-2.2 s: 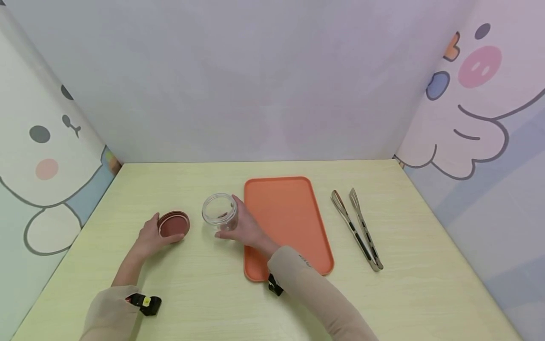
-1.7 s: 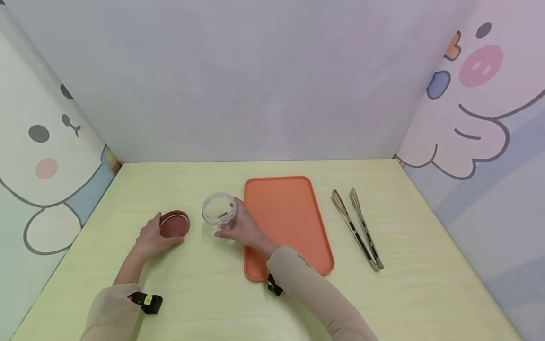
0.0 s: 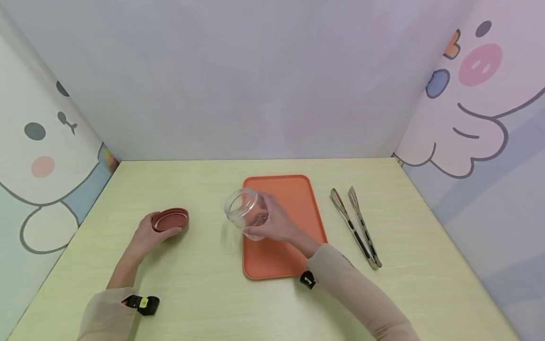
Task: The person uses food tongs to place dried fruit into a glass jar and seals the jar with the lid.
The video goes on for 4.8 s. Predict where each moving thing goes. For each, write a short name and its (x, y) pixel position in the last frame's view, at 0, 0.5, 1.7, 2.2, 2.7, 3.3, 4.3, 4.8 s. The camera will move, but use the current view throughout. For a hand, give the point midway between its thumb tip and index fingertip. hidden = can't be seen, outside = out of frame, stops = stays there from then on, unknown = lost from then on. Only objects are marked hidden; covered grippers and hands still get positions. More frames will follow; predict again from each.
clear glass jar: (247, 213) (257, 212) (260, 219) (261, 222) (260, 225) stops
round reddish-brown jar lid: (171, 221) (177, 213) (207, 218) (224, 220) (237, 224) (241, 225) stops
left hand: (162, 221) (167, 214) (204, 215) (222, 218) (235, 222) (239, 223) (242, 219) (243, 220)
right hand: (246, 212) (257, 212) (260, 221) (262, 226) (261, 229) (261, 230) unknown

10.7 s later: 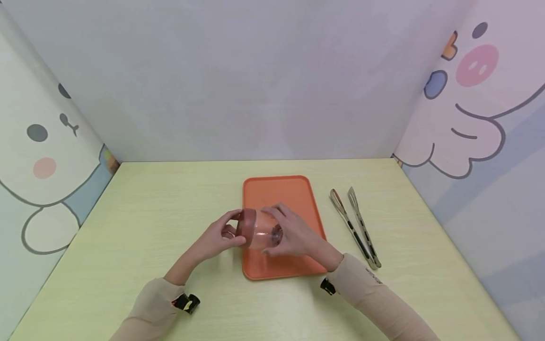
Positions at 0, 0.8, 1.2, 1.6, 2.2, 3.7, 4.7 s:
clear glass jar: (265, 230) (268, 223) (268, 223) (266, 223) (262, 226) (226, 233) (219, 233)
round reddish-brown jar lid: (246, 228) (253, 214) (254, 212) (255, 211) (253, 210) (222, 214) (215, 214)
left hand: (243, 227) (241, 225) (242, 223) (242, 219) (237, 217) (205, 218) (197, 218)
right hand: (261, 233) (268, 224) (268, 222) (267, 220) (264, 215) (232, 218) (222, 217)

